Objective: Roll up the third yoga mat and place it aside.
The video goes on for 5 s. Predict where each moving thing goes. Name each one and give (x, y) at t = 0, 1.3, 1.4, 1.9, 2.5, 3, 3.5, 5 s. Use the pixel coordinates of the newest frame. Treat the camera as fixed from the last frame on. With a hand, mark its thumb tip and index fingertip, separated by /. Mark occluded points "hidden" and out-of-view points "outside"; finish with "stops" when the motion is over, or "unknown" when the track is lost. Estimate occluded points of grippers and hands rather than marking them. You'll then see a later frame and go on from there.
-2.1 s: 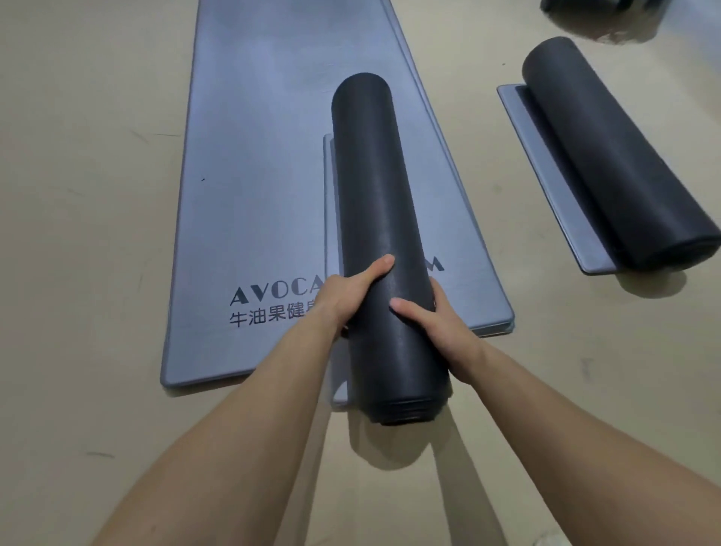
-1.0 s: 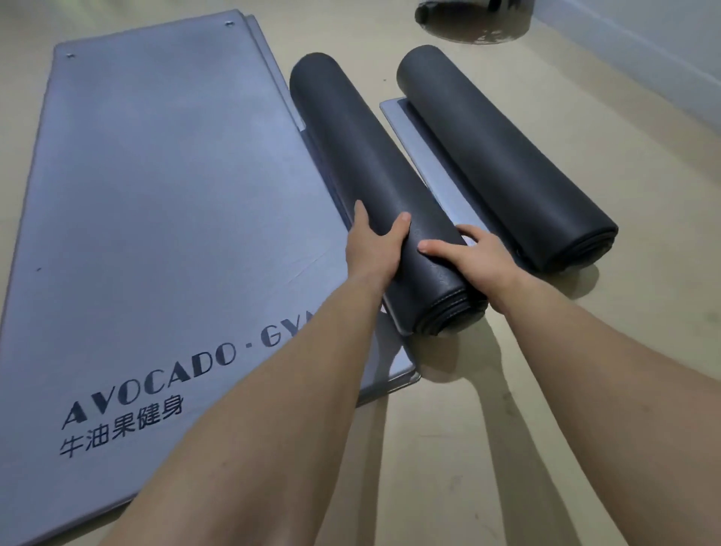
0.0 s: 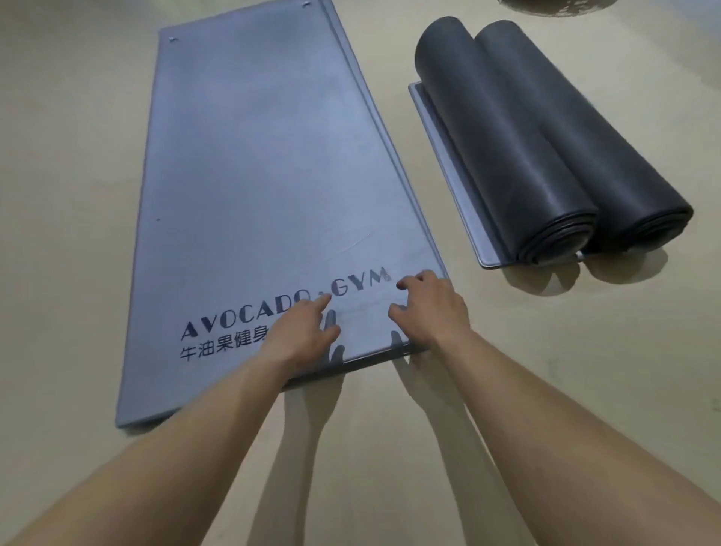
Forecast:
black and grey-blue yoga mat: (270, 169) (289, 225) (290, 226) (307, 278) (316, 305) (333, 340) (325, 347) (320, 317)
left hand: (337, 321)/(327, 291) (161, 377)/(170, 384) (164, 376)/(175, 376) (186, 372)/(179, 375) (192, 395)/(179, 397) (208, 380)/(188, 383) (232, 427)/(203, 368) (224, 381)/(202, 310)
right hand: (396, 300)/(400, 281) (324, 354)/(338, 357) (315, 335)/(329, 337) (312, 397)/(328, 343) (283, 368)/(339, 360) (299, 366)/(310, 361) (285, 388)/(309, 332) (317, 356)/(302, 287)

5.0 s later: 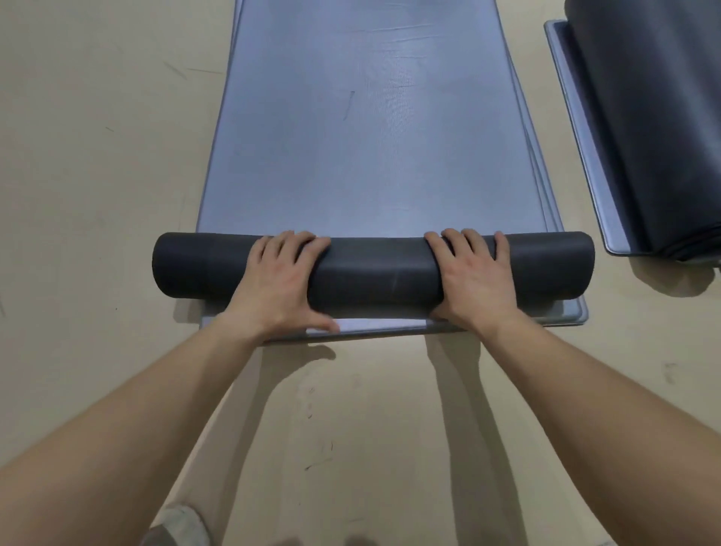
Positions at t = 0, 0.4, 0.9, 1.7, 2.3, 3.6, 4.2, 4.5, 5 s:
black and grey-blue yoga mat: (374, 268) (380, 314) (380, 281) (384, 278) (381, 292) (384, 293) (384, 259) (393, 327) (392, 280)
left hand: (337, 318)/(318, 237) (320, 349)/(326, 292) (326, 317)/(325, 252) (331, 317)/(326, 248) (335, 335)/(332, 241) (355, 318)/(323, 258) (339, 303)/(329, 228) (332, 367)/(338, 296) (347, 338)/(332, 237)
right hand: (429, 311)/(430, 234) (440, 351)/(433, 278) (435, 320)/(436, 236) (440, 312)/(425, 239) (427, 330)/(429, 252) (415, 327)/(412, 237) (440, 301)/(435, 223) (450, 373)/(443, 274) (432, 296)/(445, 224)

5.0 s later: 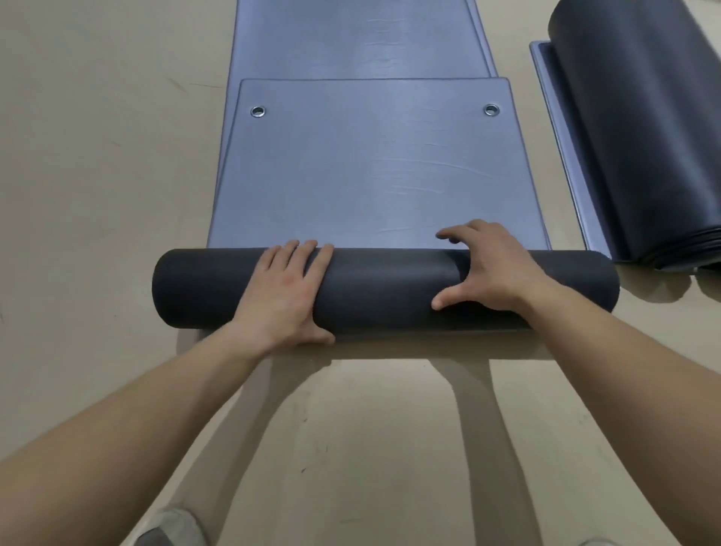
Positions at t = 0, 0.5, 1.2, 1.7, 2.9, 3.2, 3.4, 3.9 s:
black and grey-blue yoga mat: (385, 287) (381, 250) (389, 286) (386, 244) (383, 250) (387, 301) (386, 288) (382, 245)
left hand: (342, 343)/(327, 246) (337, 293)/(339, 214) (349, 334)/(347, 243) (328, 291)/(327, 203) (338, 296)/(319, 209) (336, 339)/(322, 265) (339, 303)/(313, 238) (340, 271)/(318, 216)
right hand: (423, 303)/(435, 234) (428, 294)/(429, 213) (429, 323)/(427, 227) (435, 287)/(439, 188) (418, 293)/(423, 208) (423, 344)/(425, 245) (417, 340)/(424, 235) (410, 281)/(435, 203)

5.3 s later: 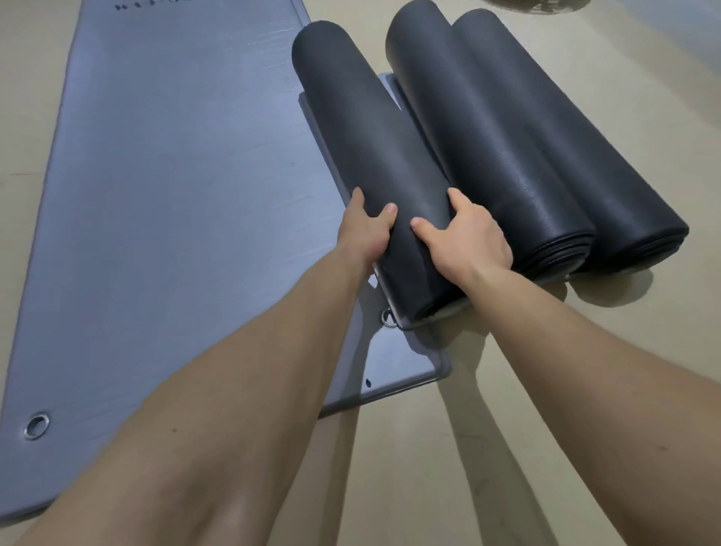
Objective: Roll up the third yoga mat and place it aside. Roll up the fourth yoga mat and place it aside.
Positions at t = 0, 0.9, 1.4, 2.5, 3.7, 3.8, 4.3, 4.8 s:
black and grey-blue yoga mat: (377, 169) (412, 167) stops
black and grey-blue yoga mat: (197, 169) (197, 169) (168, 199) (204, 292) (232, 374) (234, 385) (244, 377) (245, 418)
left hand: (396, 204)/(365, 192) (207, 445)/(216, 401) (53, 516)/(99, 461) (95, 411)/(86, 422) (103, 479)/(53, 477) (107, 464)/(66, 457) (147, 460)/(137, 384) (122, 516)/(143, 434)
right hand: (415, 213)/(454, 184) (341, 417)/(335, 373) (241, 449)/(254, 433) (241, 467)/(257, 392) (215, 459)/(255, 401) (218, 505)/(242, 401) (227, 474)/(235, 365) (236, 491)/(244, 391)

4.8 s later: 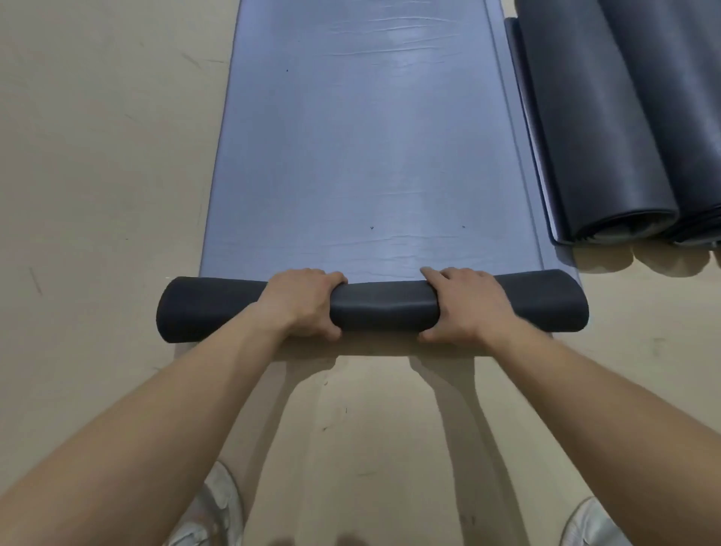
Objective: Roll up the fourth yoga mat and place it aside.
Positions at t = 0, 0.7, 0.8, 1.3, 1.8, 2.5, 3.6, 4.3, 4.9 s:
black and grey-blue yoga mat: (377, 305) (377, 265) (375, 258) (379, 288) (383, 292) (379, 250) (375, 257) (370, 289) (367, 267)
left hand: (339, 331)/(344, 284) (348, 294)/(346, 223) (338, 293)/(328, 221) (319, 325)/(330, 264) (331, 330)/(321, 265) (331, 283)/(322, 206) (334, 288)/(330, 229) (331, 326)/(324, 266) (325, 305)/(316, 226)
right hand: (421, 335)/(425, 270) (427, 298)/(422, 231) (417, 290)/(413, 223) (418, 320)/(409, 256) (421, 321)/(416, 259) (420, 286)/(413, 211) (411, 298)/(408, 223) (399, 320)/(397, 256) (405, 313)/(401, 226)

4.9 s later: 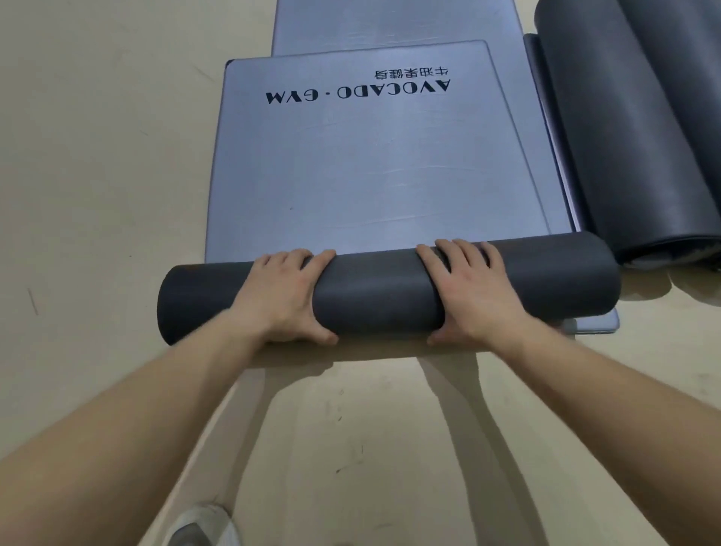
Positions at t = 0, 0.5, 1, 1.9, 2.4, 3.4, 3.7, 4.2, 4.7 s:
black and grey-blue yoga mat: (385, 290) (388, 277) (385, 290) (387, 307) (377, 253) (370, 274) (370, 240) (371, 214) (421, 259)
left hand: (342, 333)/(333, 246) (336, 324)/(340, 253) (347, 353)/(329, 251) (339, 358)/(339, 272) (343, 294)/(334, 209) (332, 330)/(311, 233) (318, 276)/(281, 200) (327, 252)/(283, 231) (420, 269)/(391, 297)
right hand: (428, 342)/(424, 248) (432, 311)/(415, 257) (426, 331)/(419, 236) (436, 368)/(426, 265) (420, 309)/(420, 208) (406, 315)/(389, 214) (392, 285)/(378, 196) (402, 229)/(418, 165) (422, 289)/(441, 281)

